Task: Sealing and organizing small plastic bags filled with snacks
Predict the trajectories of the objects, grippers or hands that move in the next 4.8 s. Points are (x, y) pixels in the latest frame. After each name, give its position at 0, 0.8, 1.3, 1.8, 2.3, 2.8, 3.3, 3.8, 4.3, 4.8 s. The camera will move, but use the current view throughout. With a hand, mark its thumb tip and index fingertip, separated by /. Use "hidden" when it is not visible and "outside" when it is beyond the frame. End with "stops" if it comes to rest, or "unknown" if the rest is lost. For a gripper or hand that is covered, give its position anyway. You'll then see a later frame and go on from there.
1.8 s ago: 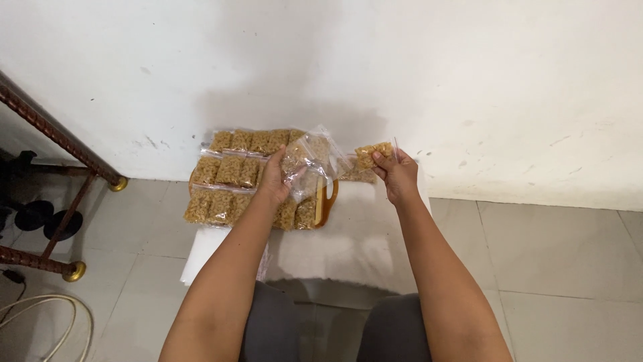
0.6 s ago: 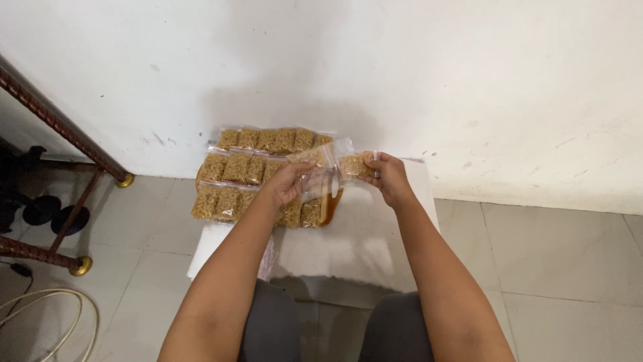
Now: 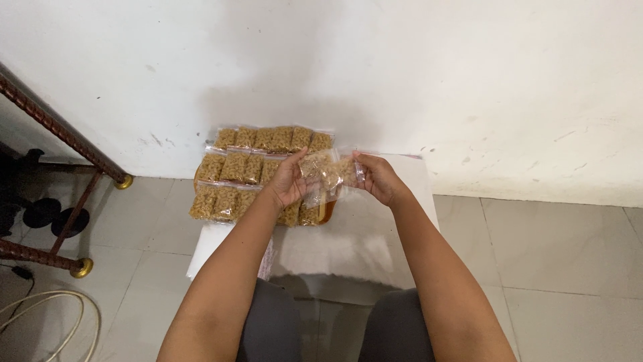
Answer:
larger clear zip bag: (327, 173) (328, 170) (326, 172) (324, 172) (324, 175) (326, 176) (326, 178) (325, 176) (317, 166) (297, 158)
small snack packet: (344, 172) (328, 168) (324, 166) (320, 164) (320, 166) (321, 166) (322, 169) (320, 168) (309, 161) (287, 156)
left hand: (304, 146)/(318, 157) (306, 143)/(320, 156) (323, 172)/(318, 167) (324, 174)/(319, 165) (327, 174)/(321, 166) (330, 169)/(323, 170) (325, 166)/(324, 170) (324, 168)/(318, 167) (307, 153)/(305, 161) (285, 152)/(281, 156)
right hand: (355, 155)/(349, 155) (343, 171)/(348, 161) (341, 173)/(342, 159) (344, 175)/(344, 164) (341, 175)/(343, 165) (341, 174)/(343, 163) (341, 174)/(344, 163) (341, 176)/(341, 164) (352, 166)/(351, 156) (339, 197)/(336, 192)

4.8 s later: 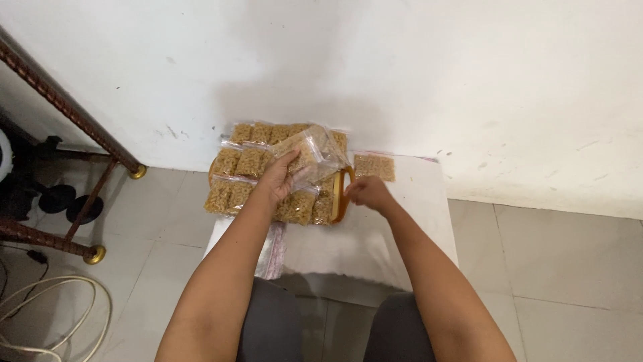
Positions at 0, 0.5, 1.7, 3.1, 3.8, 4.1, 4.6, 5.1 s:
larger clear zip bag: (309, 155) (309, 156) (331, 158) (343, 162) stops
small snack packet: (299, 153) (299, 156) (326, 158) (333, 158) (335, 159) stops
small snack packet: (323, 208) (327, 209) (390, 162) (380, 165) (369, 169) (360, 175) (354, 178) (350, 180)
left hand: (298, 149)/(294, 153) (280, 139)/(290, 145) (312, 139)/(321, 145) (334, 174)/(332, 159) (324, 147)/(336, 150) (322, 144)/(337, 151) (320, 141)/(338, 150) (322, 139)/(340, 146)
right hand: (350, 196)/(347, 191) (328, 210)/(338, 212) (387, 155)/(389, 151) (391, 159)/(391, 154) (369, 175)/(376, 155) (370, 174)/(370, 161) (371, 173)/(370, 158) (362, 181)/(368, 156)

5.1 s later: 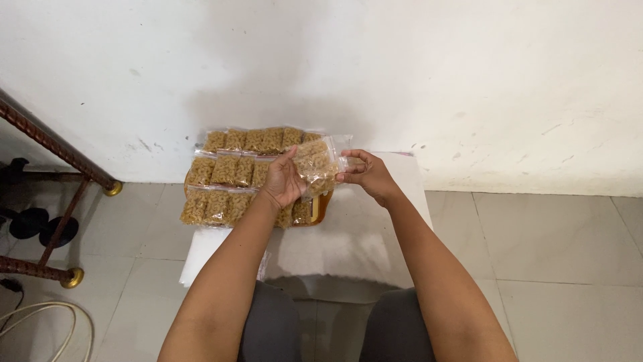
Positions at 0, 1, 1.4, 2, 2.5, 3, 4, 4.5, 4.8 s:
larger clear zip bag: (321, 163) (322, 167) (321, 160) (317, 152) (325, 138) (328, 155) (325, 160) stops
small snack packet: (312, 158) (314, 158) (310, 155) (304, 149) (306, 139) (314, 168) (313, 169) stops
small snack packet: (323, 179) (319, 181) (321, 180) (322, 173) (336, 156) (342, 167) (341, 170) stops
left hand: (295, 141)/(313, 146) (302, 153)/(314, 151) (315, 181)/(312, 156) (314, 173)/(307, 153) (321, 158)/(314, 141) (325, 170)/(314, 163) (331, 186)/(322, 166) (329, 186)/(319, 164) (325, 182)/(313, 162)
right hand: (338, 179)/(343, 154) (329, 186)/(339, 152) (329, 184)/(341, 155) (332, 172)/(345, 150) (319, 162)/(328, 164) (336, 177)/(339, 164) (333, 180)/(338, 177) (332, 184)/(334, 172) (331, 178)/(333, 166)

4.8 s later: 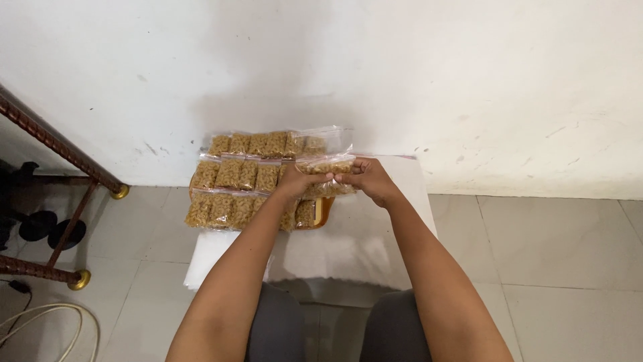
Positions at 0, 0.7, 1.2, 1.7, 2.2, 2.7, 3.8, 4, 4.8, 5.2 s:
left hand: (329, 184)/(316, 165) (329, 176)/(319, 161) (326, 170)/(320, 166) (324, 170)/(319, 163) (324, 186)/(323, 173) (319, 169)/(321, 168) (326, 169)/(324, 163) (321, 163)/(320, 167) (330, 192)/(326, 174) (328, 191)/(327, 172)
right hand: (335, 180)/(337, 168) (344, 168)/(345, 166) (342, 168)/(344, 166) (335, 190)/(336, 176) (338, 182)/(348, 187) (338, 174)/(349, 185) (344, 172)/(345, 166) (343, 167)/(343, 163) (339, 185)/(350, 181) (338, 183)/(343, 179)

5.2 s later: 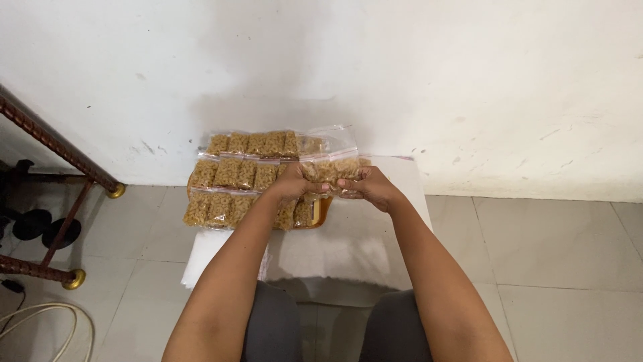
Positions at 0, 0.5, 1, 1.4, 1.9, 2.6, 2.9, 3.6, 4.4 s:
larger clear zip bag: (330, 162) (330, 161) (332, 162) (328, 162) (330, 164) (334, 171) (335, 172) (337, 177) (338, 185)
small snack packet: (316, 173) (317, 172) (319, 173) (316, 175) (318, 176) (320, 183) (321, 184) stops
small snack packet: (346, 171) (346, 170) (348, 172) (345, 174) (347, 175) (349, 182) (349, 183) (351, 190) (354, 190)
left hand: (327, 191)/(326, 172) (329, 181)/(325, 167) (330, 174)/(327, 168) (323, 172)/(321, 171) (321, 170)/(320, 178) (323, 171)/(321, 179) (328, 171)/(327, 167) (310, 161)/(320, 159) (312, 165)/(323, 156)
right hand: (337, 183)/(342, 179) (336, 179)/(339, 177) (341, 173)/(345, 169) (341, 173)/(344, 170) (344, 172)/(347, 173) (346, 171)/(346, 166) (351, 170)/(349, 165) (359, 170)/(352, 169) (364, 171)/(354, 160)

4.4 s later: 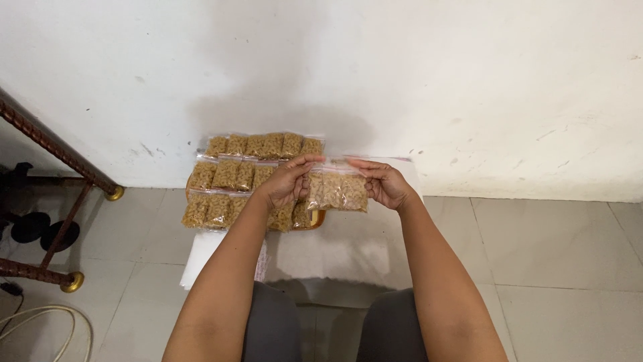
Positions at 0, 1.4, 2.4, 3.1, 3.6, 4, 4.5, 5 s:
larger clear zip bag: (337, 185) (332, 177) (322, 152) (320, 165) (328, 171) (330, 170) stops
small snack packet: (323, 188) (319, 180) hidden (307, 170) (313, 174) (315, 172) stops
small snack packet: (353, 190) (347, 181) hidden (334, 166) (344, 172) stops
left hand: (311, 166)/(321, 157) (303, 172)/(311, 162) (324, 153)/(327, 150) (307, 166)/(311, 158) (319, 166)/(319, 163) (327, 180)/(322, 168) (329, 171)/(323, 166) (320, 164)/(317, 177)
right hand: (363, 171)/(352, 160) (343, 178)/(344, 173) (333, 177)/(344, 133) (338, 170)/(352, 142) (334, 182)/(338, 174) (333, 183)/(337, 177) (338, 175)/(343, 169) (339, 168)/(343, 165)

